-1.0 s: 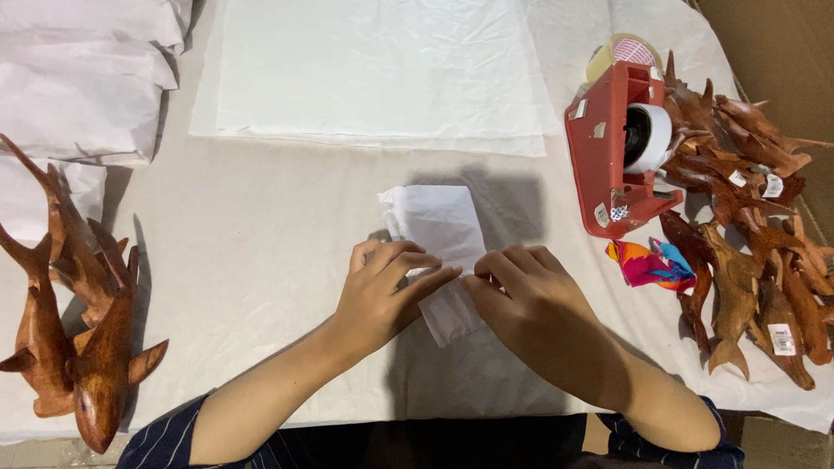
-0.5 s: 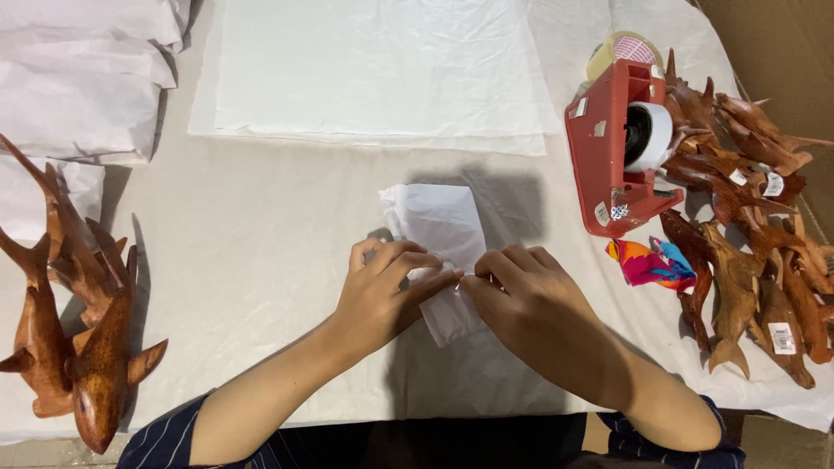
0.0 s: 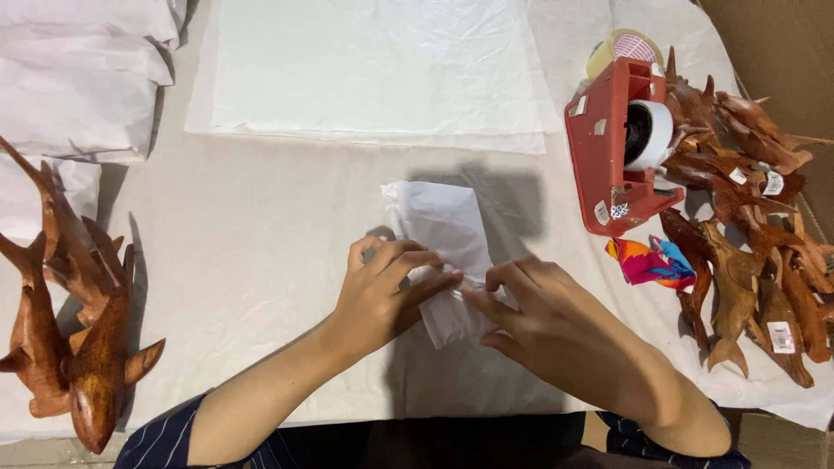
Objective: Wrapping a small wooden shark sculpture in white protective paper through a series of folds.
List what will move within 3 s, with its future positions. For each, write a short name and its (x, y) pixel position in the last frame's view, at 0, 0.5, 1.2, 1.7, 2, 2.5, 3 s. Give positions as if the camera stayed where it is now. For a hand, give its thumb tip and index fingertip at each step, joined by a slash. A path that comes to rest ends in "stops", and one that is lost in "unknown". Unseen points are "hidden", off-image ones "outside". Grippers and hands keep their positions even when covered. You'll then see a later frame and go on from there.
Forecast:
white paper-wrapped shark sculpture: (440, 258) (435, 253) (430, 251) (430, 248) (475, 173) (418, 179) (411, 193)
left hand: (445, 286)/(459, 270) (398, 264)/(440, 256) (386, 264)/(434, 251) (426, 270)/(426, 237) (418, 247)/(321, 158) (350, 186)/(337, 162) (329, 181)/(332, 164)
right hand: (479, 340)/(465, 296) (475, 285)/(443, 270) (459, 272)/(448, 265) (457, 279)/(440, 272) (539, 160)/(543, 150) (504, 159)/(491, 155) (480, 183)/(484, 207)

